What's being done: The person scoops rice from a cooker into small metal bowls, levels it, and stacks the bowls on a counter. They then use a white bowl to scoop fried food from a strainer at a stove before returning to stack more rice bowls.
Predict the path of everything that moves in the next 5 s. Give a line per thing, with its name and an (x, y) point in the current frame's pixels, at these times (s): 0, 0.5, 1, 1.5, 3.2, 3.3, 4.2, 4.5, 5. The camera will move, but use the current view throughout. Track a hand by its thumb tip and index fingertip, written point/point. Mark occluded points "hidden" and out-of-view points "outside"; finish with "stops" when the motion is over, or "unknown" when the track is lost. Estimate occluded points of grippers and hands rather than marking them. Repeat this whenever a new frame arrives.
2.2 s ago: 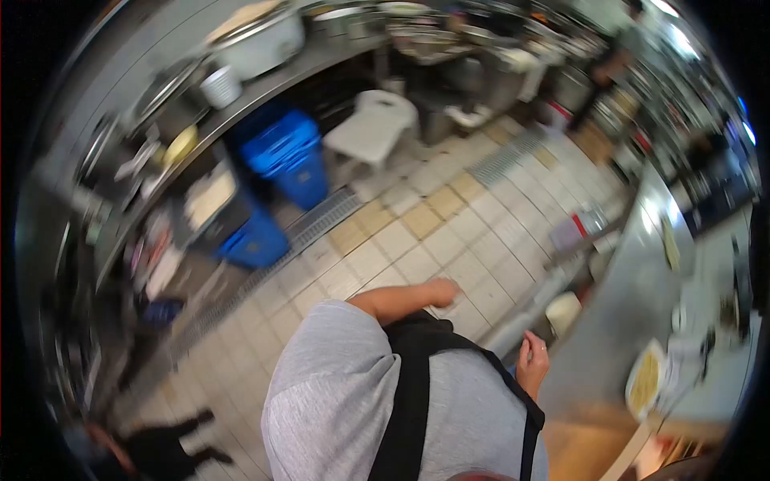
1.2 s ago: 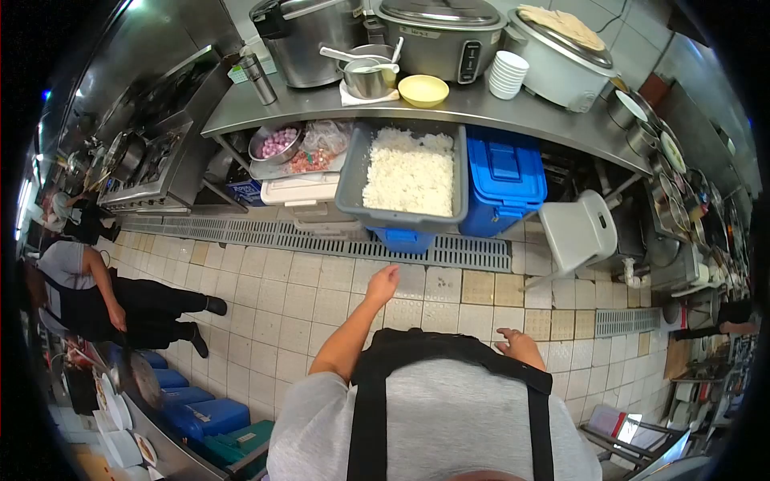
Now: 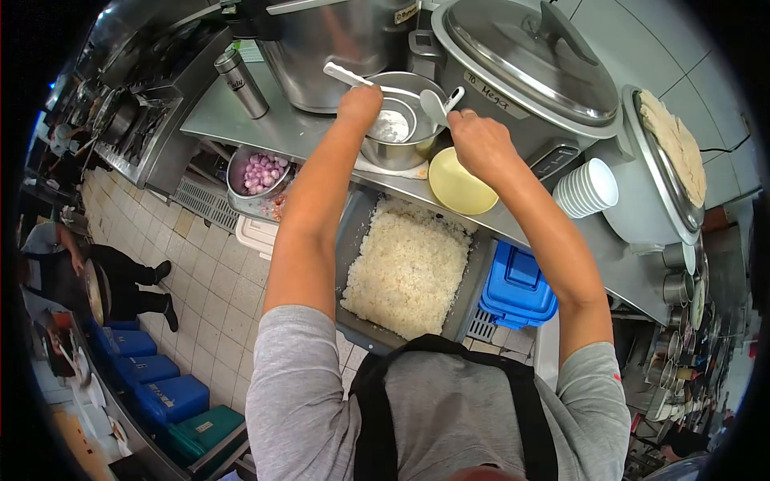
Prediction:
white rice paddle: (436, 109) (440, 122) (445, 104) (453, 126) hidden hidden hidden outside outside
small metal bowl: hidden hidden (389, 94) (376, 102) hidden (179, 114) outside outside outside
left hand: (370, 99)/(370, 94) (378, 103)/(384, 91) (376, 96)/(384, 83) (371, 106)/(376, 100) unknown
right hand: (463, 134)/(458, 126) (456, 170)/(457, 141) (435, 156)/(447, 130) (439, 166)/(448, 147) unknown

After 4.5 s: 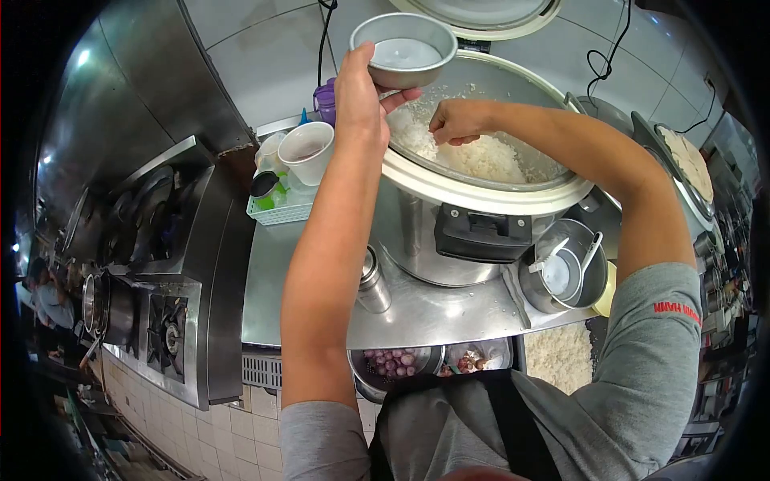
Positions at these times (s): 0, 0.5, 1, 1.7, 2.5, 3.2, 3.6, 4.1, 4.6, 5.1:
white rice paddle: (417, 136) (518, 84) (500, 22) (498, 33) (495, 46) (476, 74) (486, 72) (490, 56) (474, 46) (481, 71)
small metal bowl: (403, 49) (407, 60) (435, 81) (420, 65) (448, 82) (450, 92) (455, 93) (457, 72) (435, 54) (455, 86)
left hand: (369, 42)/(382, 49) (398, 48)/(374, 47) (406, 54)/(416, 65) (387, 45)/(402, 51) (430, 55)/(428, 64) (427, 61)/(436, 72) (427, 60)/(437, 74) (424, 46)/(422, 36) (409, 42)/(398, 27) (428, 43)/(423, 49)
right hand: (439, 144)/(449, 147) (545, 87)/(548, 93) (531, 21)/(526, 21) (448, 159)/(449, 157) (526, 58)/(531, 59) (537, 98)/(491, 72) (555, 104)/(505, 81) (532, 102)/(505, 66) (491, 99)/(482, 51) (519, 125)/(495, 80)

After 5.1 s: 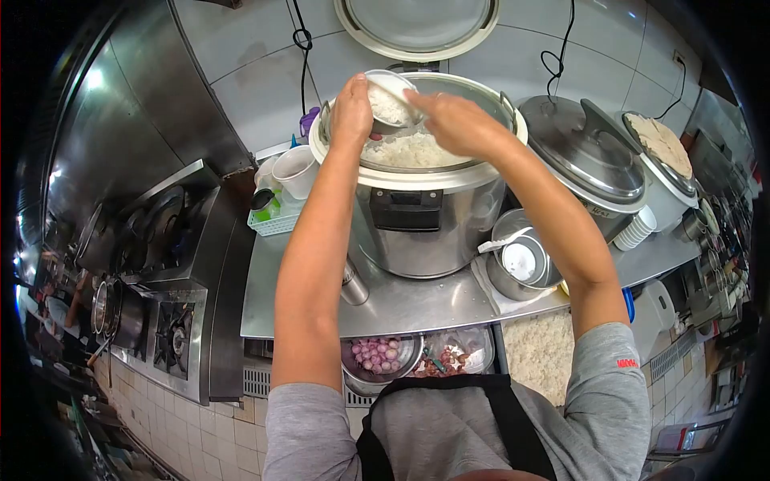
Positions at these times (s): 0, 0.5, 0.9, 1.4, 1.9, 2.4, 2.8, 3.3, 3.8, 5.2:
white rice paddle: (397, 89) (395, 102) (506, 184) (425, 298) (399, 306) (401, 302) (392, 298) (399, 309) (416, 292) (576, 245)
small metal bowl: (390, 103) (380, 107) (388, 222) (399, 303) (399, 303) (399, 303) (399, 303) (403, 302) (404, 305) (321, 279)
steel thermos flask: (353, 283) (353, 283) (353, 283) (353, 283) (333, 259) (301, 207) (305, 217) stops
left hand: (359, 76)/(364, 80) (345, 79)/(366, 85) (334, 161)/(362, 156) (374, 312)/(356, 302) (360, 275)/(321, 265) (325, 226)/(295, 218) (353, 278)/(354, 269) (379, 303)/(382, 293) (386, 317)/(380, 302) (515, 277)/(522, 268)
right hand: (432, 123)/(411, 93) (464, 117)/(414, 105) (522, 196)/(501, 164) (441, 314)/(433, 297) (412, 323)/(407, 311) (412, 312)/(408, 300) (400, 309)/(395, 298) (411, 322)/(403, 312) (430, 304)/(427, 292) (578, 273)/(584, 258)

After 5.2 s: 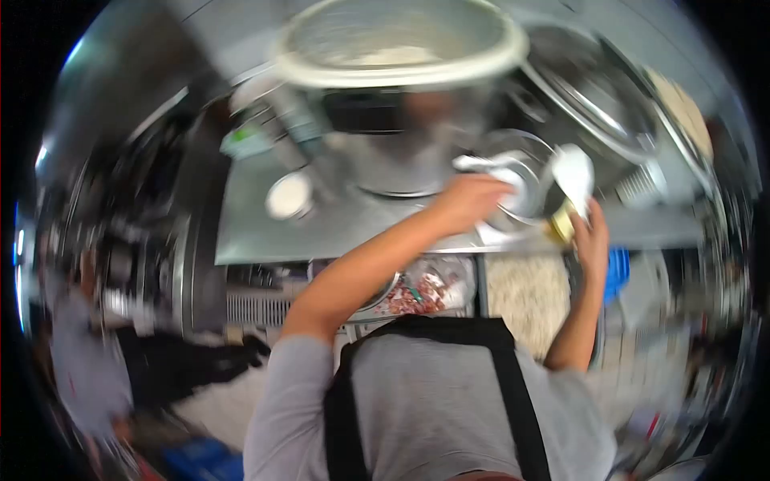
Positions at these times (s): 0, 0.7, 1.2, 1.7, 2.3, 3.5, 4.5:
white rice paddle: (575, 180) (596, 211) (599, 222) (601, 221) (576, 35) (400, 59) hidden
small metal bowl: (513, 189) (525, 178) (528, 192) (535, 196) outside outside (353, 3)
left hand: (498, 202)/(508, 193) (522, 171)/(520, 168) (525, 186)/(552, 168) (523, 195)/(550, 181) outside outside outside
right hand: (574, 212)/(584, 197) (592, 234)/(602, 223) (594, 246)/(600, 238) (595, 248)/(602, 238) (601, 78)/(595, 55) (412, 64)/(420, 63) (403, 3)/(411, 3)

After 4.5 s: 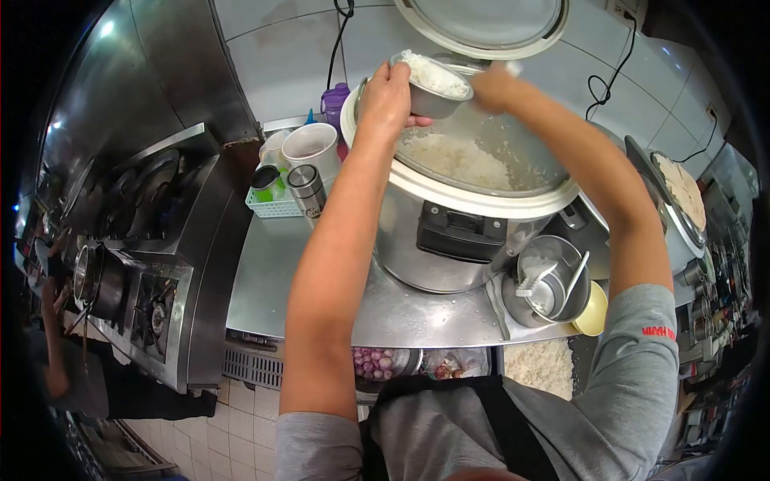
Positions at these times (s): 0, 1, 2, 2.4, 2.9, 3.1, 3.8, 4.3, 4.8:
white rice paddle: hidden (501, 64) (480, 169) (503, 75) (473, 58) (465, 80) (468, 71) (474, 88) (579, 85)
small metal bowl: (433, 87) (424, 80) (416, 76) (419, 81) (431, 89) (438, 95) (437, 88) (445, 100) (422, 75)
left hand: (406, 65)/(413, 69) (406, 69)/(388, 62) (394, 64)/(394, 56) (399, 64)/(392, 61) (412, 71)/(413, 72) (415, 71)/(419, 78) (405, 66)/(418, 73) (412, 70)/(426, 84) (363, 56)/(389, 60)
right hand: (478, 98)/(484, 98) (526, 72)/(531, 81) (495, 172)/(503, 167) (532, 77)/(540, 85) (525, 105)/(493, 75) (526, 113)/(486, 82) (500, 113)/(484, 84) (548, 126)/(495, 98) (589, 131)/(573, 77)

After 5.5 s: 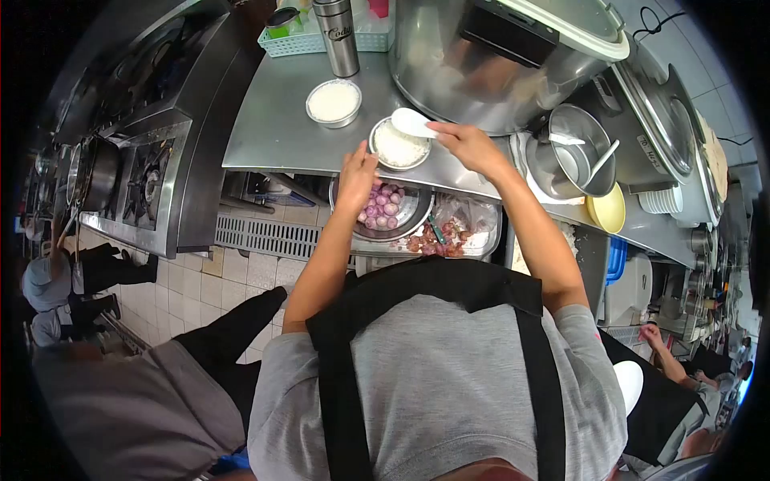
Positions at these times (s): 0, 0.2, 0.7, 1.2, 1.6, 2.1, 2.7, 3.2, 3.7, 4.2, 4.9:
white rice paddle: (417, 124) (404, 142) (403, 144) (402, 142) (400, 138) (402, 142) (542, 178) (623, 238) (620, 246) (613, 232) (621, 227)
small metal bowl: (399, 143) (399, 143) (400, 142) (399, 141) (398, 141) (397, 143) (331, 93) (341, 93) stops
small metal bowl: (569, 164) (569, 164) (569, 164) (569, 164) (569, 164) (569, 164) (569, 164) (569, 164) (575, 163) (584, 165) (600, 171)
white plastic spatula with hanging hole: (562, 138) (562, 138) (562, 138) (562, 138) (562, 138) (562, 138) (562, 138) (572, 124) (580, 122) (613, 146) (613, 146)
left hand: (373, 156)/(364, 144) (378, 154)/(374, 140) (379, 155)/(370, 140) (378, 155)/(369, 138) (376, 153)/(368, 139) (375, 152)/(370, 136) (306, 114)/(288, 105) (573, 151)/(577, 149) (575, 140)/(579, 136) (580, 157)/(596, 143) (595, 171)/(620, 175)
right hand: (438, 136)/(429, 124) (420, 153)/(409, 145) (425, 161)/(418, 148) (420, 148)/(410, 138) (417, 151)/(405, 140) (421, 148)/(411, 137) (550, 214)/(558, 191) (606, 261)/(617, 246) (604, 267)/(615, 254) (600, 257)/(612, 243) (605, 252)/(617, 238)

